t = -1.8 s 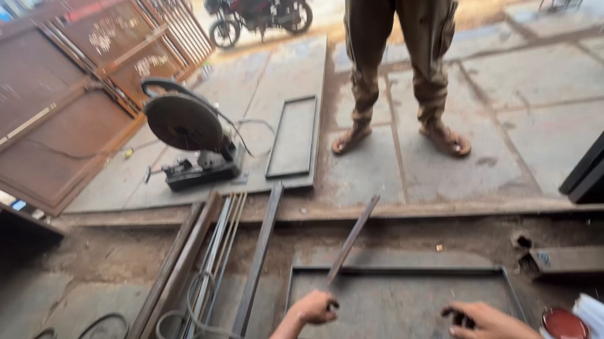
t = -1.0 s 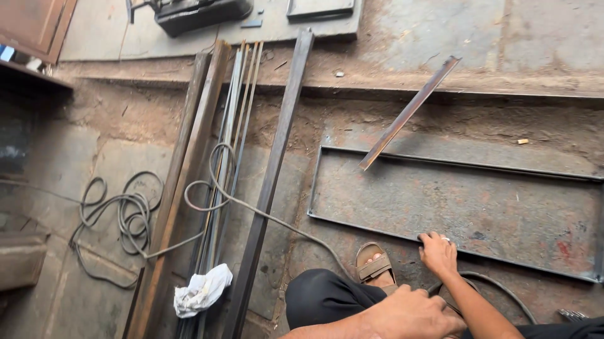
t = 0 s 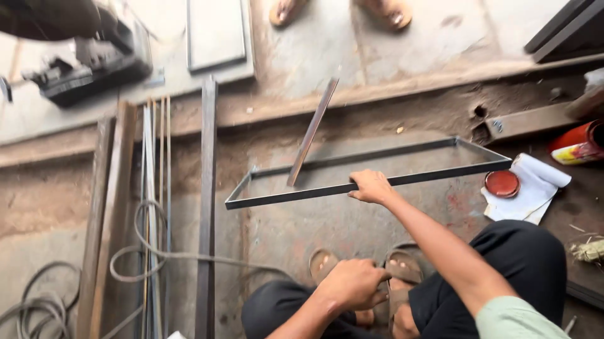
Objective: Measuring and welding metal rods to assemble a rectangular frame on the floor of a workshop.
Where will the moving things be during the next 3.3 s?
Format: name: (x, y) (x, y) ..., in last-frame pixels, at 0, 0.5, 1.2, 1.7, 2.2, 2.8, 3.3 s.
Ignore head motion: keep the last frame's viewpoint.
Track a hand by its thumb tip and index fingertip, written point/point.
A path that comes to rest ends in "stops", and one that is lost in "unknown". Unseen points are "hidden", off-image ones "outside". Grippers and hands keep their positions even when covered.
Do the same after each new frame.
welded rectangular metal frame: (366, 172) (367, 149) (360, 147) (338, 163) (326, 171) (317, 157) (317, 157)
left hand: (385, 298)/(385, 281) (383, 301)/(386, 280) (387, 294)/(387, 274) (386, 289)/(390, 268) (385, 285)/(388, 264) (377, 298)/(381, 275) (367, 292)/(379, 283)
right hand: (349, 196)/(355, 184) (347, 155)/(348, 139) (355, 173)/(348, 136) (354, 175)/(352, 136) (356, 181)/(353, 143) (400, 236)/(382, 209) (399, 240)/(381, 213)

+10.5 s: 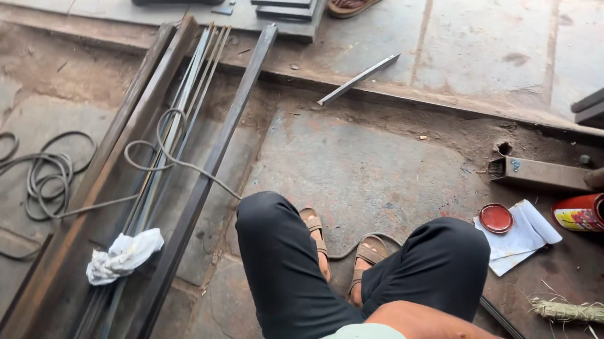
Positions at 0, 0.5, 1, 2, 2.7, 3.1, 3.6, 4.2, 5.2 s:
L-shaped flat metal strip: hidden hidden (445, 165) (374, 187) (366, 165) (365, 165) (363, 152) (368, 144) (368, 144)
L-shaped flat metal strip: hidden hidden (441, 164) (374, 185) (367, 162) (365, 161) (362, 150) (353, 160) (492, 114)

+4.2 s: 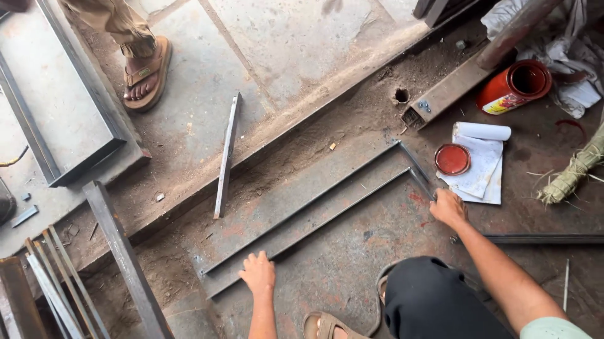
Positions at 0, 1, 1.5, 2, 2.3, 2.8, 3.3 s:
L-shaped flat metal strip: (316, 229) (454, 172) (316, 243) (361, 246) (347, 239) (336, 231) (333, 238)
left hand: (272, 262)/(263, 254) (366, 238)/(352, 232) (326, 251)/(327, 239) (311, 265)/(316, 271) (300, 265)/(304, 272) (294, 259)/(299, 269) (293, 263)/(302, 272)
right hand: (432, 201)/(436, 195) (587, 150)/outside (399, 239)/(390, 231) (379, 238)/(369, 232) (358, 236)/(351, 231) (350, 228)/(344, 225) (350, 230)/(346, 229)

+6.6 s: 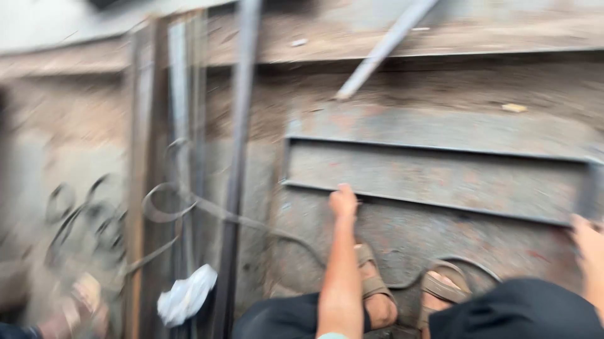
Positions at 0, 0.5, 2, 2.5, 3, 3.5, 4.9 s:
L-shaped flat metal strip: (425, 203) (444, 200) (444, 200) (444, 200) (444, 200) (417, 187) (404, 202)
left hand: (341, 184)/(343, 196) (418, 193)/(416, 204) (501, 231)/(491, 218) (517, 243)/(492, 226) (564, 255)/(558, 245) (529, 205)/(574, 184) (523, 213)/(564, 196)

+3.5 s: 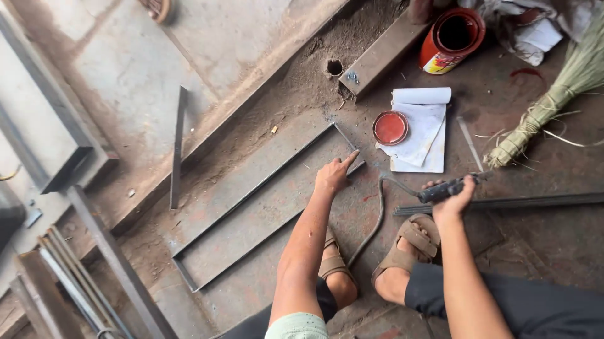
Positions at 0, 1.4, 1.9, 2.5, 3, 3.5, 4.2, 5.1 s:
L-shaped flat metal strip: (280, 226) (286, 241) (287, 239) (284, 238) (276, 239) (284, 243) (289, 241) (292, 244)
black welding electrode holder with cable: (448, 189) (476, 182) (476, 182) (476, 182) (476, 182) (496, 193) (451, 218) (410, 221)
left hand: (348, 184)/(356, 151) (354, 189)/(364, 160) (353, 190)/(365, 161) (347, 185)/(364, 161) (344, 185)/(364, 161) (354, 187)/(373, 162) (363, 184)/(381, 158) (369, 184)/(386, 160)
right hand: (469, 175)/(448, 178) (366, 174)/(372, 174) (368, 173)/(373, 176) (373, 182)/(371, 169) (426, 190)/(426, 187) (479, 178)/(490, 178) (443, 229)/(453, 211) (389, 227)/(414, 216)

